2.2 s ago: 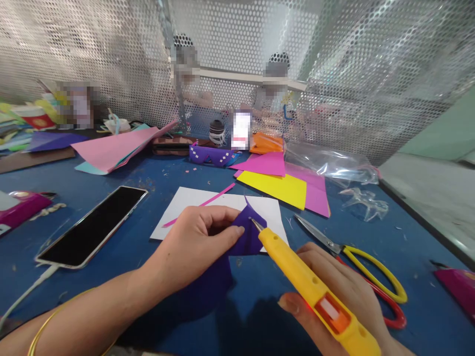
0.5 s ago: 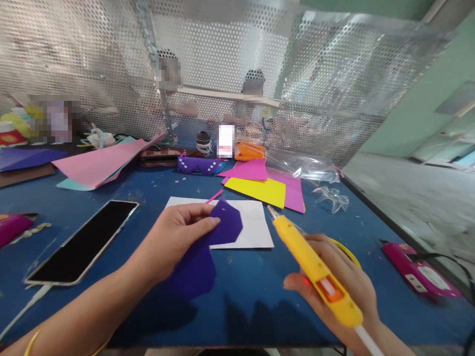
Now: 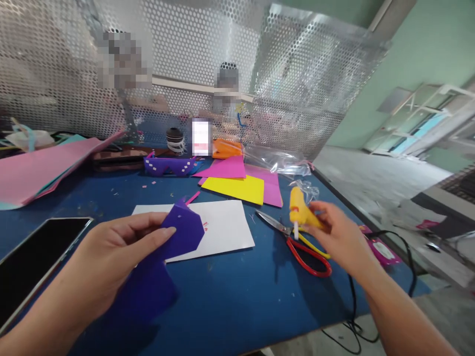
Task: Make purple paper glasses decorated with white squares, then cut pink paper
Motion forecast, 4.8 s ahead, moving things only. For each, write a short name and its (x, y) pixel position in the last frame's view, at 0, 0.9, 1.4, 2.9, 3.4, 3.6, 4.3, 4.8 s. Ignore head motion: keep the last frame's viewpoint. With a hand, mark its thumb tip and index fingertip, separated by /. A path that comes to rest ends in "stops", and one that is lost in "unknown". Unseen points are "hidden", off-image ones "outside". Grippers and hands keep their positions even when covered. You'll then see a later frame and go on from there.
purple paper glasses cutout: (157, 259) (152, 246) (147, 248) (150, 252) (149, 252) (150, 251) (170, 267) (178, 270)
yellow hot glue gun: (301, 209) (302, 195) stops
left hand: (183, 229)/(180, 215) (170, 215)/(168, 206) (165, 215)/(166, 203) (169, 219)/(172, 209) (169, 218)/(173, 208) (168, 217)/(169, 208) (191, 232)/(199, 223) (197, 239)/(206, 232)
right hand: (303, 221)/(309, 205) (222, 234)/(218, 239) (209, 231)/(208, 234) (213, 233)/(211, 238) (211, 233)/(210, 236) (211, 233)/(210, 237) (207, 220)/(209, 228) (205, 226)/(206, 234)

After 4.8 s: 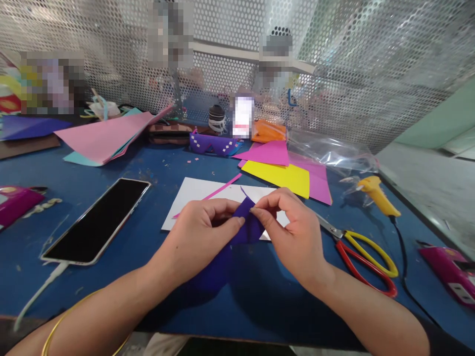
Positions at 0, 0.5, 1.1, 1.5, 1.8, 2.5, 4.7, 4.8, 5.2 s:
yellow hot glue gun: (376, 193) (376, 193) (376, 193) (376, 193) (376, 193) (376, 193) (378, 183) (383, 181) (349, 285)
small white paper square: (250, 210) (249, 211) (251, 212) (249, 209) (247, 207) (248, 207) (242, 202) stops
left hand: (249, 218)/(258, 214) (250, 220)/(260, 214) (251, 221)/(261, 214) (250, 218)/(258, 210) (246, 218)/(253, 209) (248, 217)/(255, 210) (245, 211)/(244, 207) (246, 211)/(245, 208) (246, 213)/(247, 211)
right hand: (256, 207)/(257, 216) (255, 209)/(256, 216) (259, 209)/(260, 211) (273, 205)/(264, 200) (276, 240)/(260, 207) (271, 252)/(259, 206) (369, 182)/(373, 177) (373, 181)/(376, 178) (319, 291)/(313, 264)

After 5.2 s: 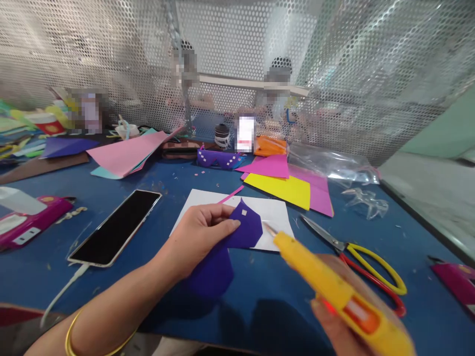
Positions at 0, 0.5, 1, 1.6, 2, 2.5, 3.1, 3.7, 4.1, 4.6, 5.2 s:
yellow hot glue gun: (338, 289) (313, 277) (292, 268) (293, 266) (293, 265) (295, 265) (296, 262) (297, 262) (297, 262) (297, 266) (306, 267)

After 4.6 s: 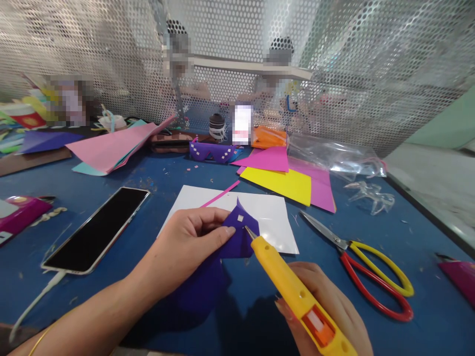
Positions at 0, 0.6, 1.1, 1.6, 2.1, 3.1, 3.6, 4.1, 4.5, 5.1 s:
purple paper glasses cutout: (217, 258) (219, 260) (218, 261) (209, 251) (203, 245) (190, 232) (192, 232) (194, 233) (195, 234) (203, 238)
yellow hot glue gun: (296, 292) (308, 297) (392, 303) (473, 201) (379, 190) (387, 199) stops
small white paper square: (240, 218) (242, 220) (241, 220) (231, 208) (224, 199) (208, 187) (211, 189) (213, 190) (213, 191) (222, 198)
small white paper square: hidden hidden hidden hidden (249, 217) hidden hidden hidden hidden (255, 210)
left hand: (240, 228)/(245, 226) (241, 230)/(245, 228) (243, 230)/(245, 229) (234, 221)/(231, 211) (229, 214)/(226, 206) (212, 199)/(213, 188) (213, 201)/(215, 192) (214, 202)/(217, 192) (215, 202)/(217, 192) (225, 208)/(227, 197)
right hand: (284, 295)/(283, 285) (289, 301)/(289, 283) (358, 318)/(331, 289) (431, 212)/(412, 215) (382, 189)/(381, 188) (246, 216)/(246, 219) (243, 216)/(244, 219) (243, 216)/(245, 219) (242, 214)/(246, 221) (261, 203)/(258, 212)

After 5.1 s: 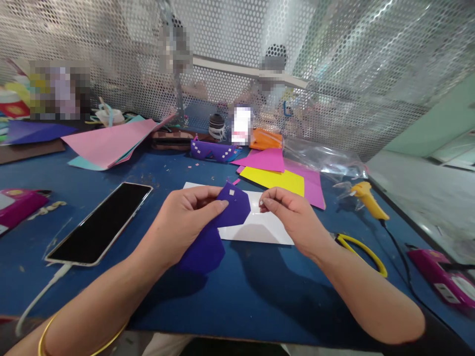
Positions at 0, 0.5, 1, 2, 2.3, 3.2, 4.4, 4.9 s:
purple paper glasses cutout: (215, 227) (227, 235) (238, 236) (241, 252) (240, 249) (241, 251) stops
small white paper square: (232, 192) (247, 203) (251, 198) (258, 207) (260, 210) stops
small white paper square: (261, 203) (265, 219) (275, 212) (269, 222) (266, 223) (265, 227) (270, 221) (269, 221)
left hand: (235, 201)/(234, 191) (250, 210)/(246, 199) (242, 217)/(251, 223) (257, 228)/(259, 234) (257, 226)/(260, 233) (258, 228)/(263, 235) (260, 233)/(251, 198) (259, 234)/(254, 203)
right hand: (264, 198)/(261, 206) (263, 214)/(259, 221) (275, 209)/(270, 215) (273, 216)/(263, 215) (268, 220)/(267, 221) (268, 222)/(266, 226) (273, 217)/(272, 222) (272, 219)/(271, 222)

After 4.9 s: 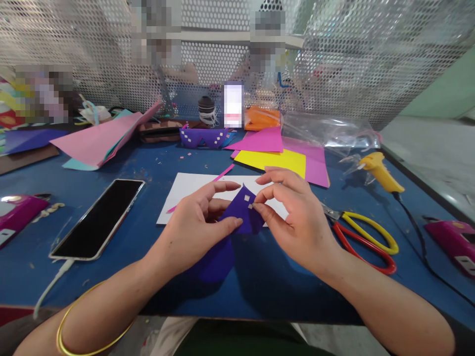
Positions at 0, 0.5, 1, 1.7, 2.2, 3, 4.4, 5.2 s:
purple paper glasses cutout: (227, 240) (228, 238) (228, 238) (228, 240) (229, 239) (224, 231) (211, 226) (215, 227)
yellow hot glue gun: (380, 169) (380, 169) (380, 169) (380, 169) (380, 169) (380, 169) (427, 170) hidden
small white paper square: (246, 198) (246, 199) (247, 198) (247, 199) (248, 200) (240, 192) (224, 180) (227, 181)
small white paper square: (250, 206) (251, 206) (250, 206) (251, 208) (252, 210) (245, 201) (231, 189) (233, 191)
left hand: (246, 220)/(242, 187) (245, 219)/(240, 186) (245, 218)/(240, 186) (246, 220)/(241, 189) (249, 219)/(242, 189) (245, 210)/(236, 189) (232, 202)/(227, 192) (233, 204)/(229, 195)
right hand: (261, 203)/(259, 206) (263, 203)/(259, 207) (261, 203)/(257, 203) (250, 206)/(251, 189) (251, 209)/(251, 190) (286, 173)/(284, 167) (391, 177)/(383, 178) unknown

